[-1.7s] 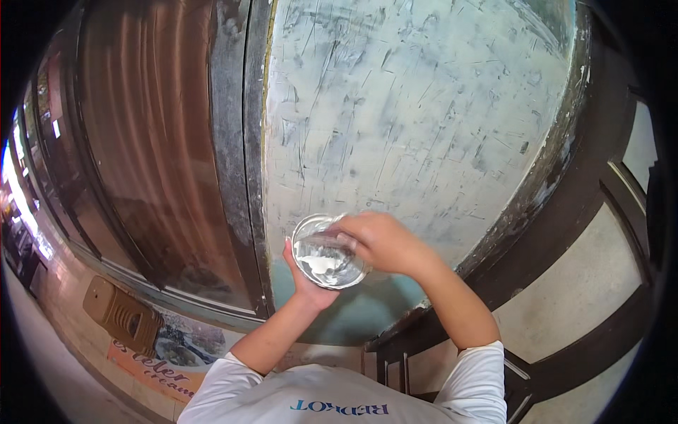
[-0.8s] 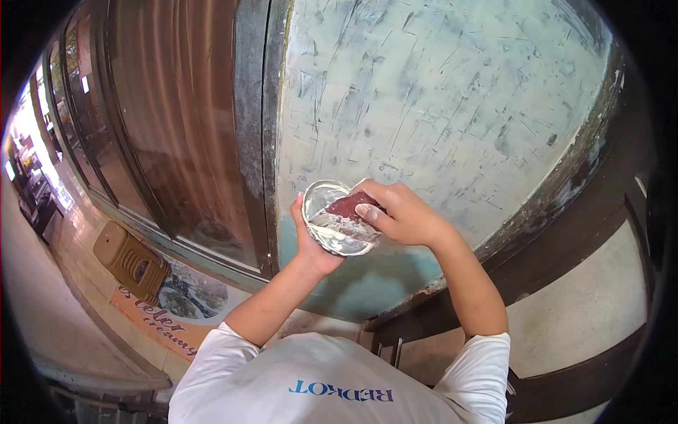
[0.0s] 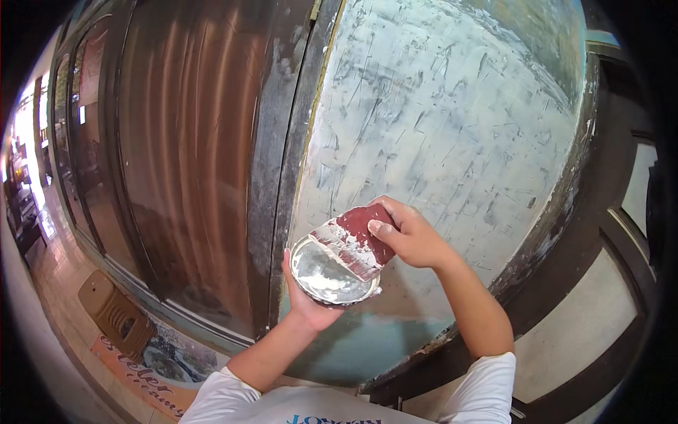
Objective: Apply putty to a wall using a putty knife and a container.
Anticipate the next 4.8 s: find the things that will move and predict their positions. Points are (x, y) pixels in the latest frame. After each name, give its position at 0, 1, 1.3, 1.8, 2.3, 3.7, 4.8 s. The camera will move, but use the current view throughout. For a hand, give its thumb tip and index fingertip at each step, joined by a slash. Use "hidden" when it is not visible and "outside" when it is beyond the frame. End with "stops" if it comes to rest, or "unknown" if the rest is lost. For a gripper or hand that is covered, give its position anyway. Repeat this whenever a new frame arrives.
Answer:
round putty container: (334, 269) (300, 249) (299, 224) (299, 225) (291, 236) (290, 249) (288, 255)
red putty knife: (355, 240) (361, 78) (323, 120) (344, 118) (373, 28) (372, 25) (404, 1)
left hand: (284, 250)/(338, 239) (258, 225)/(310, 221) (252, 204)/(307, 195) (254, 204)/(306, 197) (246, 215)/(297, 208) (248, 229)/(295, 223) (244, 236)/(290, 227)
right hand: (372, 224)/(367, 218) (382, 56)/(383, 42) (356, 106)/(350, 98) (367, 117)/(372, 105) (396, 16)/(399, 3) (387, 13)/(393, 5) outside

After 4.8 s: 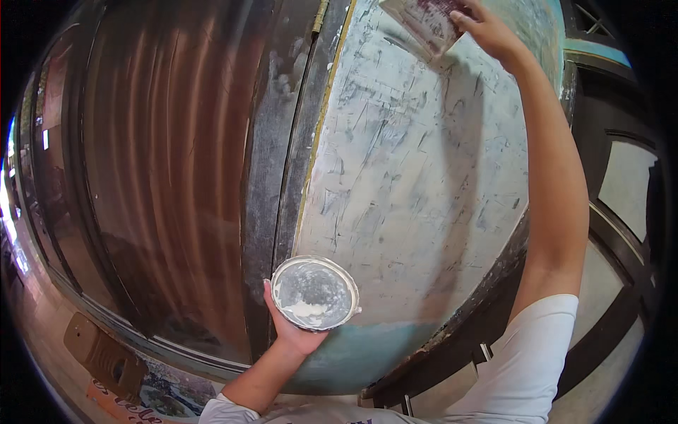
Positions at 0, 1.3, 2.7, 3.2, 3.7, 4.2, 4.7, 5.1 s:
round putty container: (315, 293) (302, 285) (301, 300) (296, 299) (293, 310) (302, 314) (300, 305) (292, 320)
red putty knife: (426, 22) (413, 38) (419, 20) (446, 11) (450, 2) (384, 15) (357, 49) (353, 77)
left hand: (263, 280)/(311, 263) (252, 273)/(299, 258) (249, 290)/(298, 268) (242, 291)/(290, 269) (243, 299)/(293, 279) (251, 304)/(300, 285) (254, 297)/(298, 279) (242, 309)/(290, 287)
right hand: (443, 17)/(434, 8) (415, 3)/(432, 24) outside/(442, 10) outside/(472, 7) outside (411, 26)/(402, 19) (369, 80)/(360, 71) (375, 109)/(362, 100)

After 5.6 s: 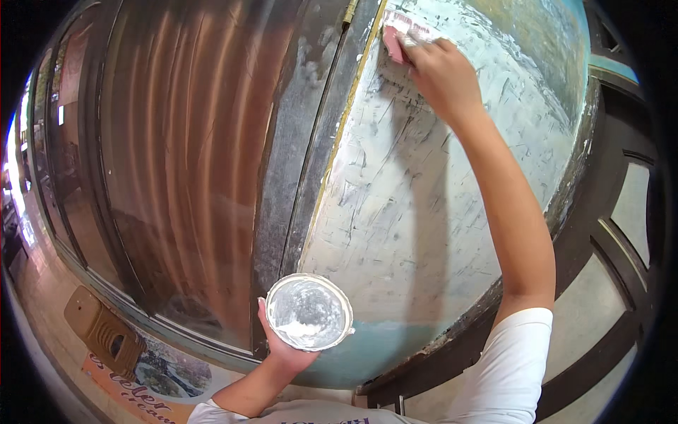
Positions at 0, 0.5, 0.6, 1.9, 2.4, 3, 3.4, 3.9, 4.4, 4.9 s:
round putty container: (308, 312) (315, 306) (307, 309) (367, 387) (404, 423) outside (403, 413) (346, 365) (318, 295) (311, 287)
red putty knife: (406, 37) (420, 67) (365, 153) (385, 377) (422, 422) (417, 421) (416, 400) (410, 350) (383, 274) (443, 143)
left hand: (258, 297)/(308, 281) (267, 292)/(314, 277) (263, 296)/(307, 279) (333, 380)/(368, 363) (376, 417)/(406, 399) (365, 422)/(401, 400) (369, 412)/(405, 387) (299, 357)/(344, 333) (271, 274)/(322, 263) (264, 266)/(312, 259)
right hand: (417, 65)/(410, 57) (426, 98)/(417, 87) (370, 175)/(361, 161) (396, 384)/(393, 367) (433, 421)/(429, 409) (429, 422)/(421, 408) (432, 394)/(423, 375) (430, 354)/(425, 343) (409, 274)/(414, 261) (469, 141)/(472, 126)

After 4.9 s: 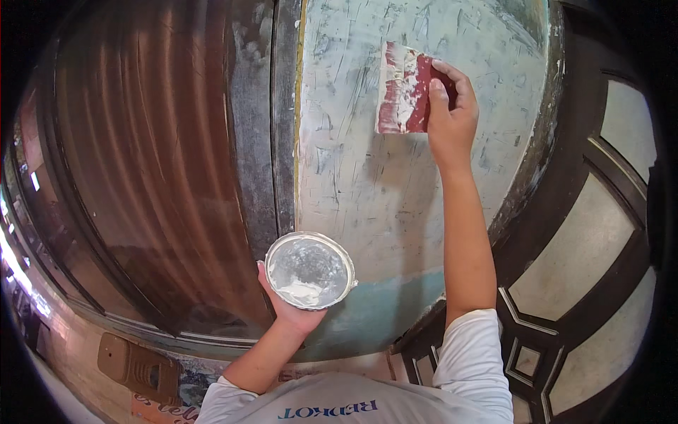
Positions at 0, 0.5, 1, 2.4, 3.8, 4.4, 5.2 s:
round putty container: (309, 270) (303, 268) (299, 267) (365, 272) (340, 289) (444, 344) (431, 362)
red putty knife: (407, 90) (400, 64) (396, 64) (469, 70) (356, 270) (455, 339) (448, 372)
left hand: (258, 263)/(304, 241) (256, 259)/(300, 240) (253, 257)/(296, 238) (322, 274)/(353, 246) (298, 283)/(336, 266) (413, 343)/(442, 320) (398, 362)/(432, 339)
right hand: (434, 83)/(434, 66) (413, 42)/(428, 45) (409, 39)/(425, 43) (472, 49)/(479, 48) (366, 281)/(353, 268) (468, 338)/(457, 332) (463, 367)/(451, 368)

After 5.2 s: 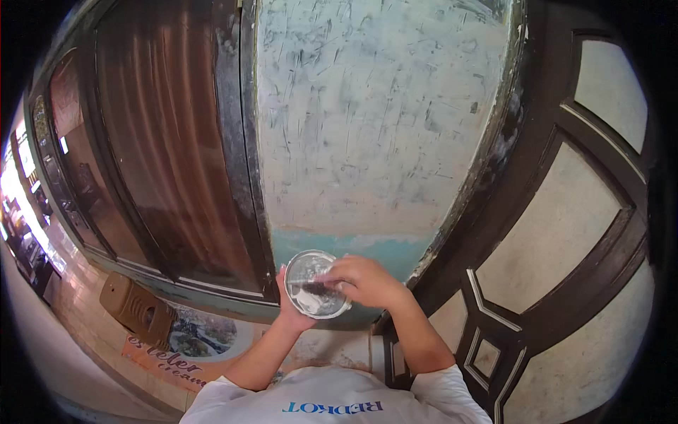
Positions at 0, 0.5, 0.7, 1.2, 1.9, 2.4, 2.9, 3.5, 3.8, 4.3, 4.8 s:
round putty container: (317, 284) (282, 271) (281, 268) (301, 275) (334, 263) (374, 262) (366, 226) (372, 216) (374, 212) (386, 216) (395, 214)
red putty knife: (315, 287) (277, 267) (279, 256) (304, 267) (368, 235) (408, 241) (399, 210) (456, 137) (466, 112) (469, 114) (463, 119)
left hand: (280, 266)/(323, 262) (247, 254)/(285, 247) (247, 254)/(282, 246) (271, 257)/(302, 249) (294, 251)/(332, 240) (339, 250)/(373, 240) (333, 213)/(365, 207) unknown
right hand: (336, 292)/(318, 283) (291, 269)/(283, 260) (289, 262)/(284, 252) (310, 258)/(309, 250) (380, 240)/(379, 233) (418, 242)/(415, 237) (406, 215)/(408, 211) (457, 150)/(461, 141) (460, 129)/(464, 111) (460, 131)/(459, 115) (458, 134)/(456, 117)

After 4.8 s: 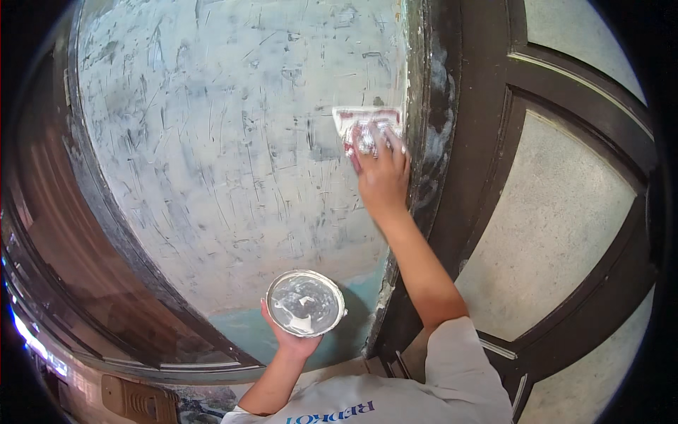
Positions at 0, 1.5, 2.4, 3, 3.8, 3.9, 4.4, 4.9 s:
round putty container: (305, 303) (308, 325) (325, 339) (221, 339) (148, 320) stops
red putty knife: (368, 130) (377, 123) (350, 149) (240, 312) (163, 313) (160, 313) (143, 318) (142, 258)
left hand: (262, 300)/(299, 282) (261, 320)/(300, 301) (283, 344)/(313, 320) (184, 342)/(210, 319) (127, 331)/(151, 302) (127, 328)/(151, 301) (128, 321)/(148, 303) (130, 322)/(148, 305)
right hand: (367, 157)/(355, 132) (378, 160)/(367, 128) (360, 182)/(348, 154) (248, 315)/(246, 299) (166, 305)/(167, 294) (163, 305)/(163, 295) (154, 326)/(144, 315) (157, 274)/(146, 274)

